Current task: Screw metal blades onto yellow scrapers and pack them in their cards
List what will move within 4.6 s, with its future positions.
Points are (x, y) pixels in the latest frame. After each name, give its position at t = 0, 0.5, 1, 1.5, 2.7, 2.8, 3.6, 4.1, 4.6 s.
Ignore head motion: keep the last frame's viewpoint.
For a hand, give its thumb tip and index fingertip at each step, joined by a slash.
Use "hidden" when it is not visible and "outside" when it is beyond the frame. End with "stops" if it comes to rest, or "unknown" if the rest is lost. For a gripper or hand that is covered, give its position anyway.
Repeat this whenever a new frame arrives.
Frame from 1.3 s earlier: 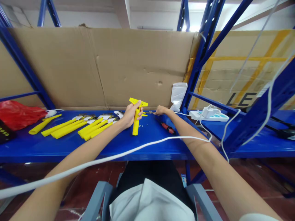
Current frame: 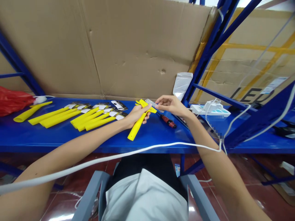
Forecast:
yellow scraper handle: (140, 121) (140, 122) (140, 123) (142, 110) (134, 112) stops
metal scraper blade: (153, 104) (152, 104) (150, 105) (146, 91) (135, 96) (134, 97) (133, 96) (136, 94) (137, 93)
yellow blade clamp plate: (142, 107) (142, 107) (142, 107) (142, 107) (142, 107) (142, 107) hidden hidden (156, 78)
left hand: (155, 102)/(150, 110) (156, 106)/(151, 113) (154, 101)/(151, 110) (145, 89)/(150, 104) (138, 93)/(138, 98) (137, 93)/(137, 99) (137, 90)/(136, 98) (139, 88)/(139, 98) (140, 89)/(140, 99)
right hand: (155, 108)/(156, 104) (154, 105)/(157, 105) (158, 104)/(158, 109) (190, 128)/(190, 122) (160, 112)/(158, 111) (153, 111)/(152, 110) (137, 108)/(138, 108) (142, 111)/(140, 113) (154, 88)/(155, 81)

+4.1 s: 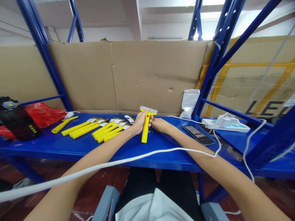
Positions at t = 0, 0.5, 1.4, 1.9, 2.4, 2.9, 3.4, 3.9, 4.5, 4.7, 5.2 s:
metal scraper blade: (149, 110) (149, 110) (153, 114) (154, 116) hidden hidden hidden hidden hidden hidden hidden
yellow blade clamp plate: hidden (166, 99) (167, 103) (157, 111) (153, 115) (154, 114) (157, 113) (160, 111) (159, 109) stops
left hand: (151, 105)/(150, 113) (152, 106)/(151, 114) (156, 112)/(155, 119) (156, 114)/(156, 118) (159, 116)/(156, 117) (158, 115)/(156, 116) (160, 115)/(157, 114) (160, 115)/(157, 116) stops
right hand: (153, 125)/(151, 126) (164, 104)/(164, 98) (163, 102)/(168, 103) (155, 108)/(157, 112) (155, 113)/(153, 113) (154, 113)/(154, 114) (155, 111)/(157, 113) (156, 109)/(154, 109) stops

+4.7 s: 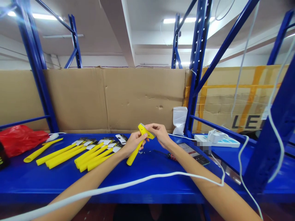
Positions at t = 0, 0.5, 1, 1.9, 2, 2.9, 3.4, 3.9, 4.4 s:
yellow scraper handle: (137, 147) (137, 147) (137, 147) (133, 136) (133, 136) (134, 137) (133, 141) (136, 147) (136, 150)
metal scraper blade: hidden hidden hidden (135, 119) (135, 119) (137, 119) (134, 121) (140, 127) hidden
yellow blade clamp plate: (146, 131) (145, 131) (146, 131) (134, 122) (135, 122) (136, 123) (134, 124) (140, 130) (139, 133)
small metal fastener: hidden hidden hidden hidden hidden (141, 153) (143, 135) (145, 128) (144, 133)
left hand: (150, 133)/(148, 138) (150, 133)/(147, 138) (150, 133)/(148, 140) (138, 123)/(137, 129) (138, 123)/(138, 129) (139, 124)/(139, 130) (139, 125)/(136, 129) (145, 131)/(144, 135) (145, 135)/(144, 137)
right hand: (145, 127)/(145, 128) (145, 129)/(145, 130) (145, 129)/(145, 130) (142, 151)/(140, 151) (143, 152)/(140, 153) (144, 154)/(143, 155) (144, 135)/(144, 137) (147, 129)/(145, 129) (145, 135)/(144, 136)

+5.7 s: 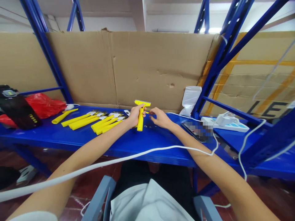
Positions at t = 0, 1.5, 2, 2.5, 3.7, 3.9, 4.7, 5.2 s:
yellow scraper handle: (141, 117) (144, 120) (146, 123) (145, 125) (145, 125) (145, 124) (151, 112) (150, 113)
metal scraper blade: (143, 101) (152, 104) (157, 110) hidden hidden hidden hidden hidden
yellow blade clamp plate: (142, 104) (151, 107) (155, 112) (155, 115) (155, 114) (155, 113) (161, 110) (160, 111)
small metal fastener: hidden (148, 125) (165, 98) (152, 110) hidden hidden hidden hidden
left hand: (147, 103)/(145, 106) (154, 108)/(152, 112) (158, 114)/(155, 118) (158, 116)/(156, 119) (158, 115)/(156, 119) (158, 115)/(156, 119) (154, 121)/(161, 116) (153, 118)/(161, 115)
right hand: (150, 116)/(148, 114) (147, 125)/(147, 125) (164, 97)/(164, 100) (150, 110)/(153, 112) (152, 110)/(153, 111) (152, 109)/(155, 112) (158, 105)/(160, 109) (158, 106)/(159, 109)

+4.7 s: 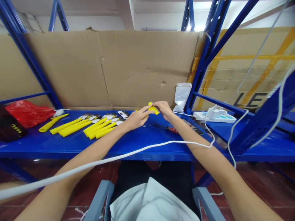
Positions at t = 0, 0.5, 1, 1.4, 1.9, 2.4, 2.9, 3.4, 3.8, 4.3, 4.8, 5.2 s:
yellow scraper handle: (144, 112) (144, 112) (143, 112) (135, 110) (133, 110) (133, 110) (133, 109) (134, 109) (135, 110) (136, 113) stops
yellow blade clamp plate: (153, 109) (153, 109) (153, 109) (145, 97) (145, 97) (145, 97) (145, 97) (143, 97) (144, 98) stops
small metal screw: hidden hidden hidden hidden (150, 125) (150, 124) (150, 107) (159, 93) (152, 98) (149, 103) stops
left hand: (148, 120)/(154, 115) (147, 117)/(154, 113) (148, 119)/(154, 114) (142, 104)/(139, 97) (138, 106)/(139, 95) (138, 106)/(138, 98) (139, 105)/(138, 97) (140, 104)/(137, 97) (141, 105)/(139, 98) (142, 107)/(140, 100) stops
right hand: (150, 103)/(153, 108) (150, 105)/(153, 108) (150, 103)/(151, 107) (149, 108)/(151, 110) (150, 127)/(150, 126) (150, 125)/(151, 125) (149, 109)/(149, 111) (160, 93)/(159, 93) (155, 97)/(153, 98) (148, 104)/(149, 103) stops

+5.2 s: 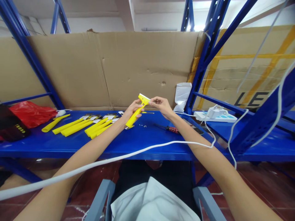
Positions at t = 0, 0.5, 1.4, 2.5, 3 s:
yellow scraper handle: (136, 113) (138, 113) (149, 132) (151, 136) (151, 136)
metal scraper blade: (145, 96) (145, 97) (147, 113) (152, 115) (153, 116)
yellow blade clamp plate: (144, 99) (144, 100) (147, 116) (152, 118) (153, 119)
red and black screwdriver: (171, 129) (171, 129) (175, 129) (221, 112) (223, 110)
left hand: (143, 106)/(141, 100) (144, 106)/(142, 99) (148, 121)/(143, 118) (151, 124)/(147, 120) (153, 125)/(148, 120)
right hand: (148, 103)/(150, 103) (149, 102)/(152, 102) (167, 127)/(168, 123) (205, 107)/(231, 104) (210, 108)/(239, 98)

